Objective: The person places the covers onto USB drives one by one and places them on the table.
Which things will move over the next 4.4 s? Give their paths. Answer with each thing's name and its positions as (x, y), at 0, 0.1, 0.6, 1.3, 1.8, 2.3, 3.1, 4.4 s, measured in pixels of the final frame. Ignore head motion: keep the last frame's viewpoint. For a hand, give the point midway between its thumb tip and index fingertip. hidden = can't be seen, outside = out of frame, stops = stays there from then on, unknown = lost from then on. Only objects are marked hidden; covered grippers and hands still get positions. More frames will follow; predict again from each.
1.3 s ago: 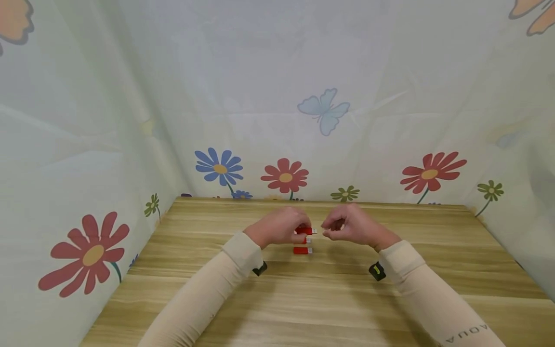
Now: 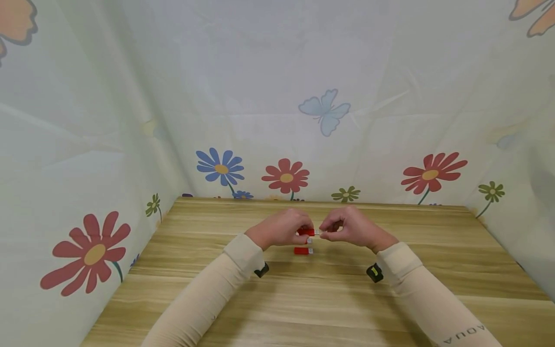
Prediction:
red USB drive: (307, 232) (307, 232) (308, 233) (308, 232) (309, 233) (307, 232) (303, 221) (303, 231)
clear USB cap: (318, 232) (318, 232) (318, 233) (318, 232) (318, 233) (316, 232) (311, 221) hidden
left hand: (313, 236) (313, 235) (314, 236) (316, 236) (315, 236) (313, 235) (308, 224) (305, 231)
right hand: (323, 233) (323, 233) (323, 234) (321, 234) (320, 233) (318, 233) (311, 223) (309, 230)

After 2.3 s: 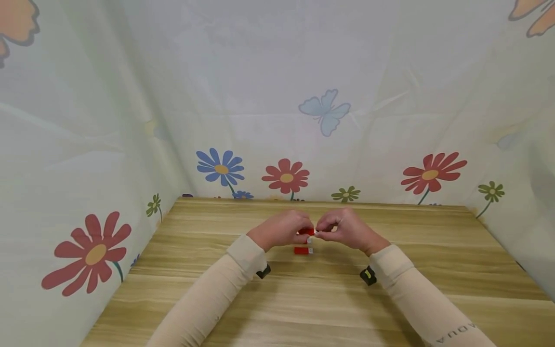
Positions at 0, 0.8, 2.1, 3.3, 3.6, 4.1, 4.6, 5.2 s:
red USB drive: (307, 232) (303, 221) (303, 231) stops
clear USB cap: (316, 232) (311, 221) hidden (310, 231) stops
left hand: (313, 235) (308, 224) (305, 231) (301, 223) (294, 214) stops
right hand: (318, 233) (311, 223) (309, 230) (318, 222) (332, 214) (346, 218) (347, 220) (349, 222)

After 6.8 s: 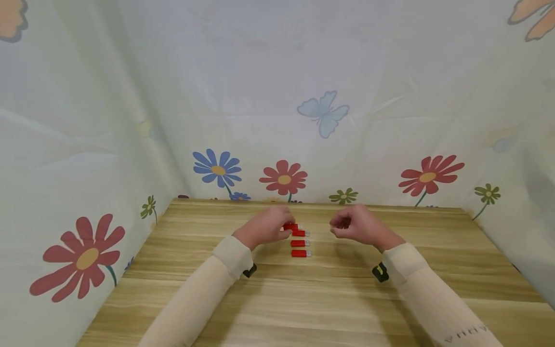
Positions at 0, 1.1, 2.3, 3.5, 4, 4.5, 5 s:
red USB drive: (291, 227) (303, 244) (305, 245) (303, 224) (301, 216) (300, 220) (300, 223)
clear USB cap: (331, 227) (318, 243) (315, 245) (313, 225) (309, 217) (307, 221) (307, 224)
left hand: (296, 229) (309, 244) (310, 246) (308, 228) (307, 219) (305, 223) (305, 224)
right hand: (333, 228) (320, 242) (318, 246) (311, 226) (310, 218) (307, 221) (306, 224)

